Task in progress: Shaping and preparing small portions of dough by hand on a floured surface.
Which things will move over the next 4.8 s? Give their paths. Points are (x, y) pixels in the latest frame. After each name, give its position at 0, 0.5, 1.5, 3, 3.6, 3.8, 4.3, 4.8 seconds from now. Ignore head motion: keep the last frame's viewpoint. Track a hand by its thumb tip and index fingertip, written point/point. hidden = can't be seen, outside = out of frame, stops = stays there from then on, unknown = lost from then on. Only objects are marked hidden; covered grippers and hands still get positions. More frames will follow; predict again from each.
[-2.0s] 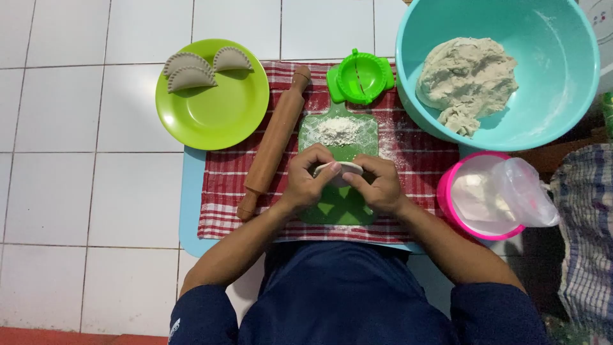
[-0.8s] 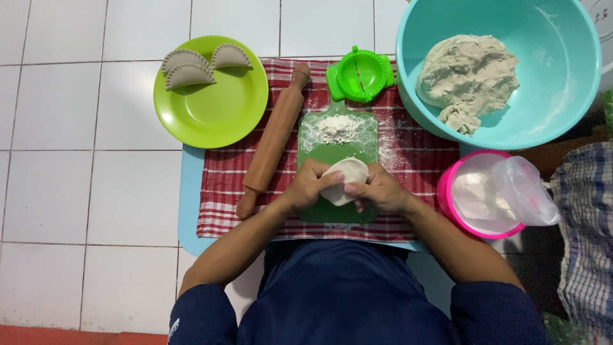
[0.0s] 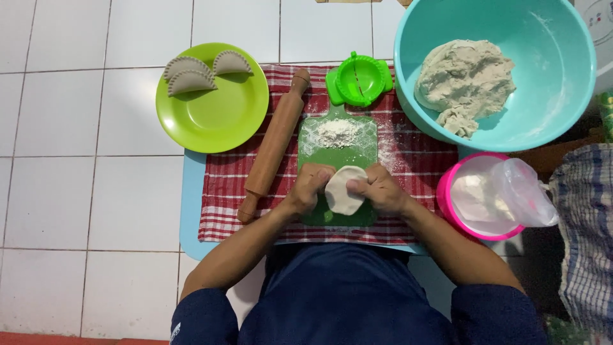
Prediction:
small piece of white dough: (345, 190) (346, 184) (334, 173) (346, 185) (347, 184) (352, 179) (351, 179) (352, 174)
left hand: (328, 170)/(324, 194) (345, 169)/(337, 180) (326, 158)/(324, 167) (346, 187)/(337, 199) (341, 168)/(330, 195) (347, 174)/(340, 180) (349, 173)/(345, 169) (342, 165)/(341, 170)
right hand: (345, 186)/(352, 203) (342, 182)/(355, 189) (341, 181)/(335, 176) (343, 188)/(357, 197) (348, 171)/(351, 182) (350, 168)/(356, 185) (345, 172)/(346, 177) (346, 174)/(346, 174)

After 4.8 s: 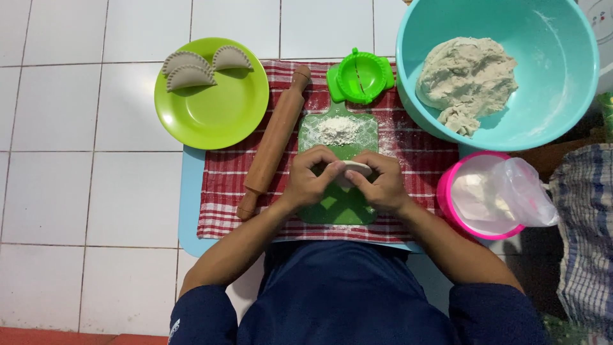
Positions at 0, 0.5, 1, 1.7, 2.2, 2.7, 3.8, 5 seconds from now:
left hand: (343, 162)/(342, 167) (347, 169)/(344, 167) (347, 170)/(342, 164) (348, 169)/(343, 163) (347, 170)/(339, 164) (347, 169)/(343, 163) (347, 169)/(342, 163) (350, 176)/(346, 168)
right hand: (347, 171)/(346, 171) (355, 161)/(356, 160) stops

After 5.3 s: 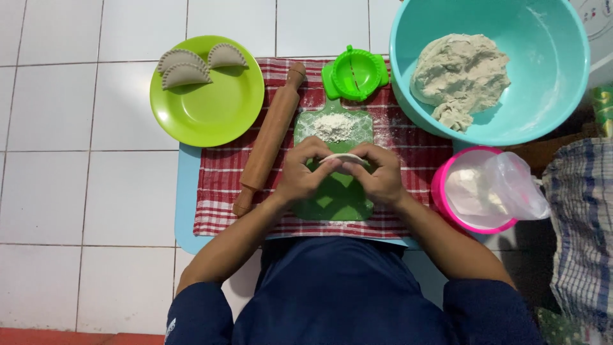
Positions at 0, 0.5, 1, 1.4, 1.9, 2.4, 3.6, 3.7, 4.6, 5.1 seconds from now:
small piece of white dough: (342, 160) (346, 156) (346, 148) (339, 147) (345, 154) (348, 153) (346, 141) (338, 144) (347, 154) (331, 173)
left hand: (339, 161)/(336, 159) (352, 162)/(347, 144) (324, 139)/(332, 162) (346, 156)/(340, 156) (343, 153)/(342, 140) (342, 154)/(342, 138) (348, 166)/(342, 138) (350, 161)/(335, 133) (348, 156)/(343, 145) (326, 146)/(338, 150)
right hand: (344, 162)/(344, 160) (354, 155)/(355, 159) (355, 151)/(348, 152) (349, 154)/(350, 130) (363, 142)/(352, 135) (357, 148)/(361, 134) (351, 165)/(352, 136) (351, 167)/(349, 140) (349, 162)/(352, 143) (337, 171)/(337, 161)

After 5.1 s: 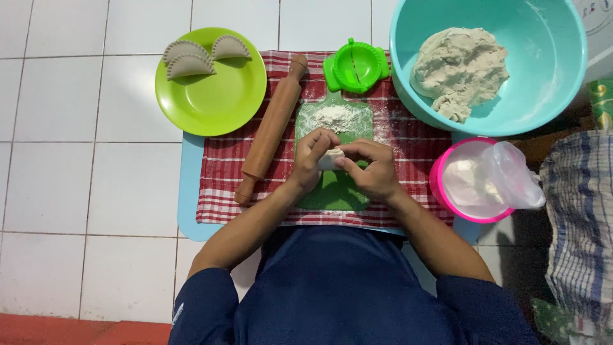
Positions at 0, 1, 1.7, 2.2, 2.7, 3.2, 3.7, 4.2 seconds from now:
small piece of white dough: (330, 159) (324, 157) (334, 156) (344, 156) (354, 161) (367, 156) (379, 151) (362, 171)
left hand: (326, 132)/(338, 138) (334, 162)/(344, 143) (344, 154)/(351, 125) (354, 168)/(347, 120) (354, 167)/(357, 133) (338, 146)/(356, 135) (315, 124)/(341, 131) (342, 146)/(357, 149)
right hand: (337, 157)/(337, 147) (328, 171)/(328, 147) (334, 162)/(339, 147) (338, 159)/(339, 131) (343, 158)/(348, 133) (367, 161)/(358, 161) (386, 130)/(372, 143) (340, 167)/(354, 157)

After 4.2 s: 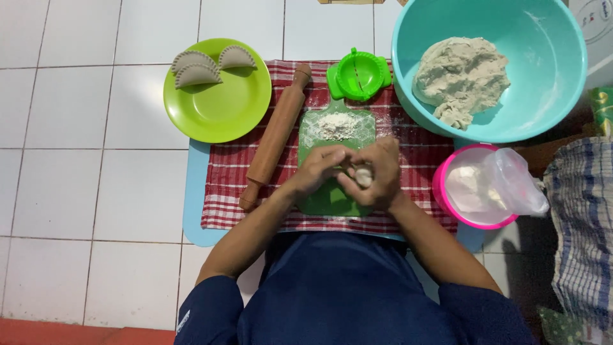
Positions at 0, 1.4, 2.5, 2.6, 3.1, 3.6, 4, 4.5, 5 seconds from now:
small piece of white dough: (363, 176) (323, 161) (346, 158) (346, 153) (341, 148) (323, 146) (320, 145) (327, 150) (335, 154)
left hand: (343, 151)/(358, 154) (344, 162)/(340, 161) (358, 180)/(356, 132) (358, 169)/(355, 130) (354, 163)/(348, 130) (328, 139)/(334, 137) (342, 136)/(340, 145) (338, 143)/(342, 133) (345, 160)/(344, 130)
right hand: (341, 173)/(355, 163) (329, 181)/(338, 160) (347, 175)/(346, 150) (344, 163)/(346, 143) (341, 154)/(343, 141) (360, 134)/(394, 102) (363, 123)/(401, 91) (333, 159)/(337, 147) (331, 162)/(334, 141)

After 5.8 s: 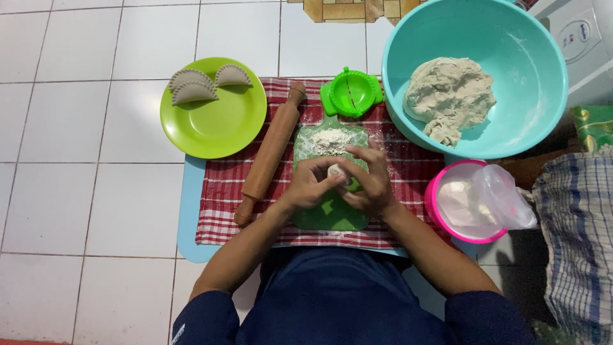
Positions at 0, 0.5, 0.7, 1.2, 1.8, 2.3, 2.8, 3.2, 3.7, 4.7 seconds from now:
small piece of white dough: (336, 173) (337, 179) (336, 177) (334, 182) (334, 180) (337, 163) (345, 166) (345, 170) (352, 166) (344, 173)
left hand: (344, 176)/(348, 160) (346, 178)/(347, 168) (347, 181)/(347, 170) (351, 190)/(352, 169) (342, 174)/(342, 186) (339, 165)/(336, 148) (343, 170)/(341, 161) (342, 168)/(342, 168) (345, 166)/(348, 153) (345, 175)/(334, 180)
right hand: (334, 176)/(336, 160) (336, 178)/(337, 162) (338, 176)/(333, 165) (334, 186)/(333, 170) (334, 181)/(334, 164) (343, 171)/(350, 147) (350, 161)/(348, 165) (340, 175)/(349, 180) (357, 164)/(352, 167) (341, 187)/(347, 179)

